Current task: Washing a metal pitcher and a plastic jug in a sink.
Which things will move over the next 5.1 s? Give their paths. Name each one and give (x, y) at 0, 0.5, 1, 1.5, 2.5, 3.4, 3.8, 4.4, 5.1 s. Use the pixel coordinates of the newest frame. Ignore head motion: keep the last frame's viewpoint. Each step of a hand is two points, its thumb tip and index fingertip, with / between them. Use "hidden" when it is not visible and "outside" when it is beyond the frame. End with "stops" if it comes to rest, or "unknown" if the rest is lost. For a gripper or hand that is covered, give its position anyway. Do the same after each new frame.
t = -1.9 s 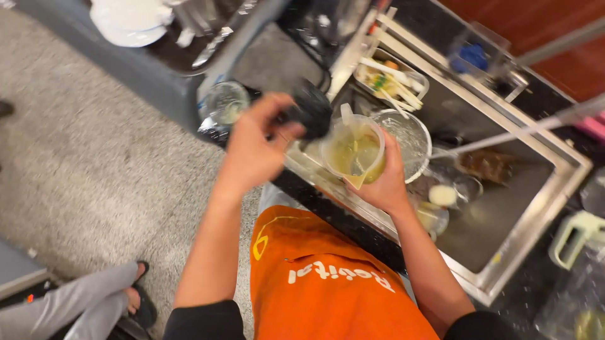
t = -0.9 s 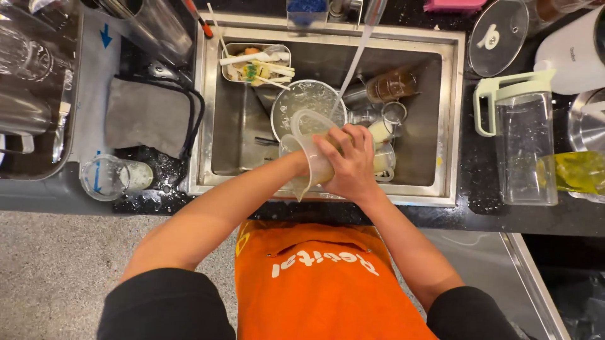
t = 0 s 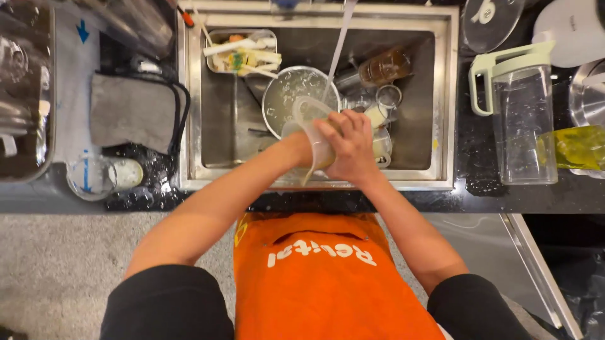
translucent yellowish plastic jug: (320, 144) (314, 141) (314, 133) (319, 135) (334, 142) (340, 116) (295, 117) (306, 119) (340, 116)
dark scrubbing cloth: hidden (313, 151) (312, 140) (325, 134) (334, 150) (316, 132) (264, 145) (280, 150) (304, 145)
left hand: (328, 162)/(334, 159) (329, 171)/(313, 138) (326, 158)/(327, 131) (314, 141)/(326, 126) (335, 169)/(341, 149) (301, 166)/(311, 135) (270, 160)/(279, 150) (280, 142)/(274, 141) (297, 137)/(304, 141)
right hand: (317, 154)/(315, 124) (325, 157)/(325, 117) (317, 146)/(307, 122) (311, 147)/(307, 127) (357, 166)/(321, 120) (357, 94)/(359, 87) (313, 94)/(300, 94) (325, 98)/(305, 95) (359, 105)/(354, 93)

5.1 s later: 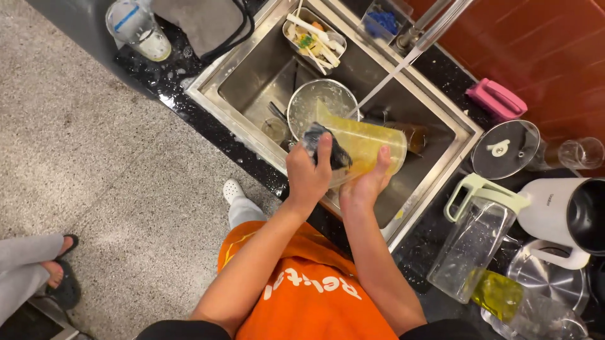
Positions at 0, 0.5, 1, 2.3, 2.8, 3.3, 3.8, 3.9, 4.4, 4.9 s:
translucent yellowish plastic jug: (364, 147) (363, 158) (350, 189) (352, 147) (341, 150) (319, 142) (284, 115) (282, 115) (352, 135) (398, 134)
dark scrubbing cloth: (327, 147) (312, 138) (312, 149) (322, 145) (314, 150) (292, 148) (294, 139) (283, 145) (215, 131) (203, 124)
left hand: (329, 136)/(328, 144) (289, 104)/(314, 116) (334, 130)/(333, 135) (345, 160)/(320, 132) (333, 156)/(337, 152) (319, 167)/(293, 141) (247, 153)/(260, 139) (232, 150)/(237, 140) (221, 123)/(208, 110) (382, 116)/(366, 108)
right hand: (386, 149)/(386, 139) (361, 179)/(407, 154) (352, 231)/(369, 199) (355, 170)/(384, 166) (371, 189)/(370, 168) (349, 131)/(352, 144) (323, 122)/(307, 119) (320, 123)/(305, 113) (387, 152)/(373, 153) (416, 170)/(400, 167)

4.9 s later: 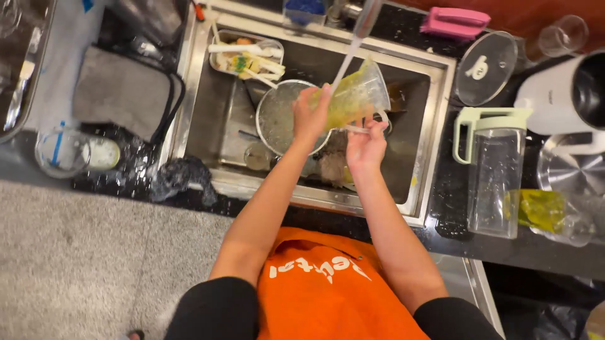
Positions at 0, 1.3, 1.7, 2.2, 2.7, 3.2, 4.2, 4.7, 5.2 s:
translucent yellowish plastic jug: (354, 97) (310, 106) (312, 92) (307, 106) (292, 97) (297, 98) (302, 98) stops
left hand: (329, 89)/(312, 86) (259, 109)/(267, 119) (259, 109)/(269, 121) (263, 112)/(270, 122) (301, 108)/(266, 64) (267, 106)/(276, 112) (273, 120)/(280, 127) (275, 120)/(270, 120) (274, 119)/(262, 117)
right hand: (387, 122)/(371, 127) (309, 125)/(313, 57) (310, 110)/(324, 60) (303, 115)/(319, 72) (321, 98)/(306, 95) (315, 98)/(306, 95) (314, 114)/(307, 107) (307, 102)/(306, 102) (301, 121)/(300, 117)

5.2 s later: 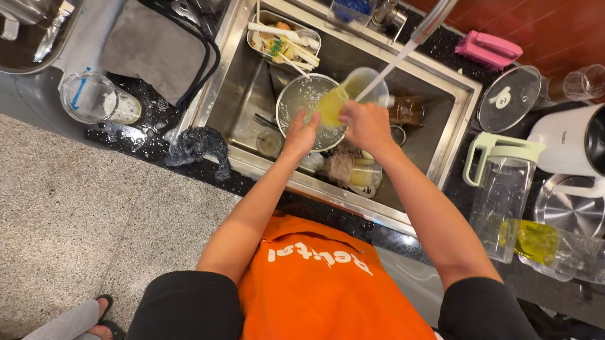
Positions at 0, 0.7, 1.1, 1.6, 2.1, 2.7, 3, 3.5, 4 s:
translucent yellowish plastic jug: (352, 98) (348, 103) (377, 112) (376, 115) (373, 108) (336, 86) (330, 98) (366, 89) (358, 108)
left hand: (317, 113)/(302, 109) (320, 118)/(311, 110) (380, 92)/(368, 69) (366, 77)/(349, 94) (367, 75)/(361, 87) (354, 94)/(322, 66) (307, 95)/(324, 95) (309, 114)/(312, 110) (312, 106)/(313, 106)
right hand: (345, 121)/(345, 117) (342, 115)/(346, 112) (409, 119)/(401, 120) (411, 116)/(401, 123) (390, 124)/(383, 120) (374, 89)/(362, 85) (355, 96)/(348, 91) (364, 120)/(361, 112) (355, 118)/(350, 114)

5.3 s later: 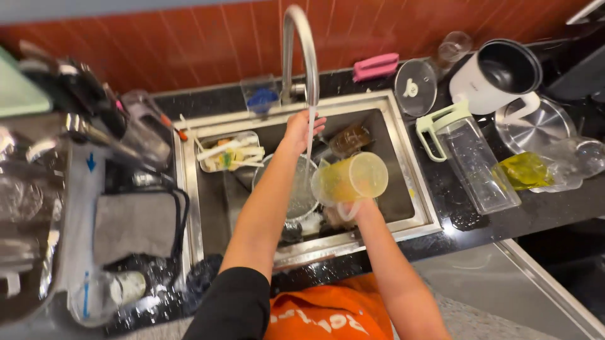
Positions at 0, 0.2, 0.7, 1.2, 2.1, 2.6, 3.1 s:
translucent yellowish plastic jug: (350, 179) (349, 175) (357, 172) (416, 196) (462, 163) (540, 122) outside
left hand: (310, 109)/(315, 109) (313, 95)/(321, 96) (312, 105)/(315, 104) (443, 218)/(434, 160) (594, 174)/(583, 106) outside outside
right hand: (355, 161)/(344, 159) (357, 163)/(343, 163) (368, 174)/(364, 166) (413, 182)/(396, 178) (468, 203)/(460, 154) (540, 183)/(542, 84) outside

